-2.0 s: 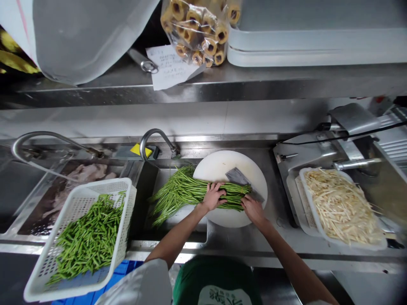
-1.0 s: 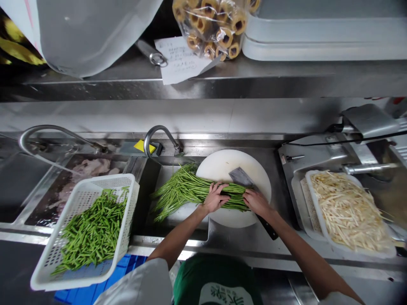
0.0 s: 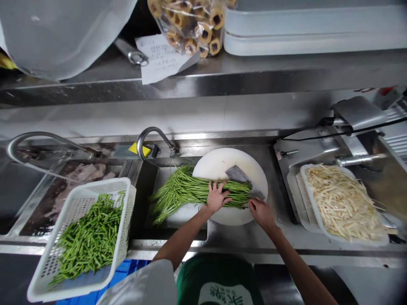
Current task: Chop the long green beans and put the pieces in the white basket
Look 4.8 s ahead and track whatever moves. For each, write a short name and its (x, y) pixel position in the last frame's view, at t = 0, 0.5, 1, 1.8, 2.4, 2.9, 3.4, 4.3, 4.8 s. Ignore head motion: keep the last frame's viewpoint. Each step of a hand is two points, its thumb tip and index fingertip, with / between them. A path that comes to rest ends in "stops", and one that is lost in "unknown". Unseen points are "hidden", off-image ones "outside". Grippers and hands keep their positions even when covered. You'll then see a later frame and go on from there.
bunch of long green beans: (200, 191) (200, 192) (199, 191) (194, 191) (195, 191) (189, 196) (189, 196) (204, 193) (204, 191)
cleaver with black handle: (245, 182) (245, 182) (245, 182) (245, 182) (245, 182) (245, 182) (245, 182) (259, 193) (255, 203)
left hand: (231, 200)/(230, 193) (231, 206)/(230, 198) (231, 190)/(232, 182) (233, 194)/(234, 186) (230, 190)/(230, 183) (176, 235)/(182, 238) unknown
right hand: (250, 203)/(247, 206) (251, 198)/(247, 201) (243, 187)/(242, 189) (243, 189)/(247, 188) (292, 193)/(295, 198) (179, 263)/(167, 254) (175, 274)/(173, 281) (272, 219)/(269, 207) (262, 228)/(258, 221)

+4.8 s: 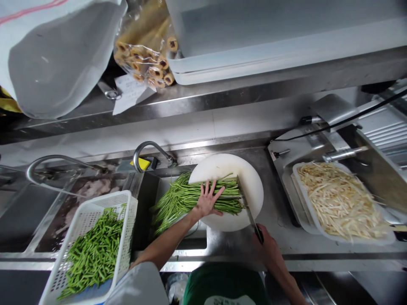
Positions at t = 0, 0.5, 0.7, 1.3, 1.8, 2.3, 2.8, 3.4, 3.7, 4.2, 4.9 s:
cleaver with black handle: (247, 206) (249, 194) (253, 190) (251, 195) (248, 193) (264, 193) (258, 207) (283, 212) (272, 204) (246, 191) (251, 197)
small dark bean scrap: hidden hidden hidden hidden hidden (247, 184) (247, 184) (250, 184) (226, 195) hidden hidden
left hand: (222, 216)/(223, 187) (234, 204)/(226, 181) (235, 202)/(231, 186) (231, 188)/(234, 188) (233, 193)/(233, 191) (240, 188)/(241, 189) (235, 191)/(236, 192) (248, 187)/(249, 188) (230, 195)/(232, 195) outside (233, 215)/(227, 185)
right hand: (256, 231)/(254, 225) (257, 216)/(254, 212) (260, 217)/(258, 214) (257, 217)/(257, 219) (255, 213)/(256, 215) (270, 215)/(269, 219) (271, 233)/(270, 237) (294, 244)/(295, 251) (279, 229)/(280, 235) (255, 213)/(259, 217) (259, 222)/(260, 228)

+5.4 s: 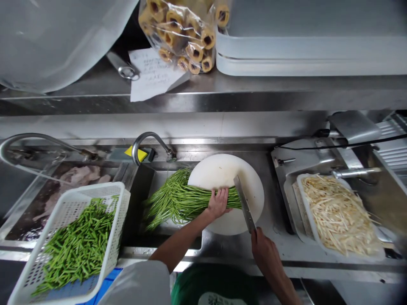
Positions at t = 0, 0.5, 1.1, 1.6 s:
bunch of long green beans: (195, 200) (195, 200) (191, 186) (195, 181)
cleaver with black handle: (245, 206) (238, 189) (273, 189) (249, 197)
left hand: (233, 206)/(229, 188) (232, 207)/(230, 188) (229, 170)/(222, 159) (228, 163)/(226, 155)
right hand: (253, 232)/(252, 237) (246, 212)/(244, 215) (278, 205)/(280, 209) (268, 222)/(268, 225)

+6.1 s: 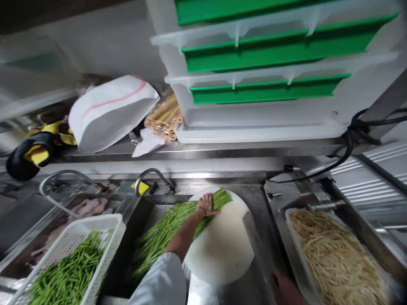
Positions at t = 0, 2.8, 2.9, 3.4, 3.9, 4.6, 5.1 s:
bunch of long green beans: (181, 219) (183, 262) (183, 262) (187, 248) stops
cleaver with black handle: (258, 246) (247, 234) (245, 233) (238, 240) (237, 241) (233, 230) (225, 243)
left hand: (219, 211)/(213, 199) (99, 210)/(129, 194) (178, 212)/(183, 207) (224, 254)/(217, 230) (224, 253)/(217, 230) (221, 260)/(208, 227) (213, 256)/(207, 234)
right hand: (272, 274)/(265, 274) (258, 263)/(260, 264) (258, 262)/(258, 264) (252, 279)/(253, 279) (249, 277)/(250, 280) (242, 257)/(243, 260) (237, 279)/(234, 274)

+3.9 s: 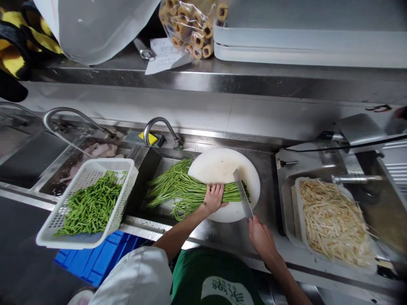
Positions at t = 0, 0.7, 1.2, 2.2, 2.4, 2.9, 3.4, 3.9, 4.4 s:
cleaver with black handle: (244, 195) (241, 186) (231, 195) (221, 196) (219, 187) (220, 193) (210, 182) (219, 184) (206, 182)
left hand: (229, 202)/(225, 184) (226, 206)/(217, 181) (219, 202)/(214, 186) (213, 205)/(208, 187) (212, 206)/(209, 188) (212, 203)/(198, 181) (208, 202)/(202, 185) (211, 198)/(198, 178) (207, 203)/(199, 185)
right hand: (251, 220)/(250, 222) (247, 207)/(246, 209) (240, 221)/(237, 217) (231, 226)/(228, 217) (228, 209)/(225, 208) (231, 214)/(231, 213) (222, 203)/(221, 201) (229, 204)/(231, 206) (220, 202)/(219, 199)

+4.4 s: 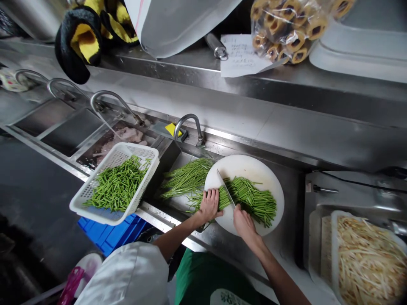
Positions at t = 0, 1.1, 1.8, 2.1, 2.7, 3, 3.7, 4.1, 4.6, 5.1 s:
bunch of long green beans: (220, 197) (223, 197) (224, 196) (221, 199) (222, 199) (230, 197) (231, 198) (230, 198) (233, 198) (236, 196)
cleaver with black handle: (226, 189) (228, 192) (235, 191) (226, 200) (221, 194) (237, 196) (229, 198) (226, 194) (219, 202) (217, 201)
left hand: (224, 211)/(218, 190) (226, 211)/(218, 190) (228, 211)/(218, 188) (224, 217)/(209, 191) (224, 216)/(211, 195) (228, 208)/(225, 192) (225, 214)/(218, 196) (224, 214)/(217, 195) (223, 222)/(220, 209) (219, 214)/(220, 209)
right hand: (239, 214)/(237, 210) (240, 214)/(240, 213) (245, 210)/(246, 213) (239, 222)/(240, 223) (231, 212)/(232, 213) (247, 215)/(249, 219) (241, 218)/(242, 217) (238, 211)/(239, 213) (233, 225)/(233, 222) (228, 222)/(226, 213)

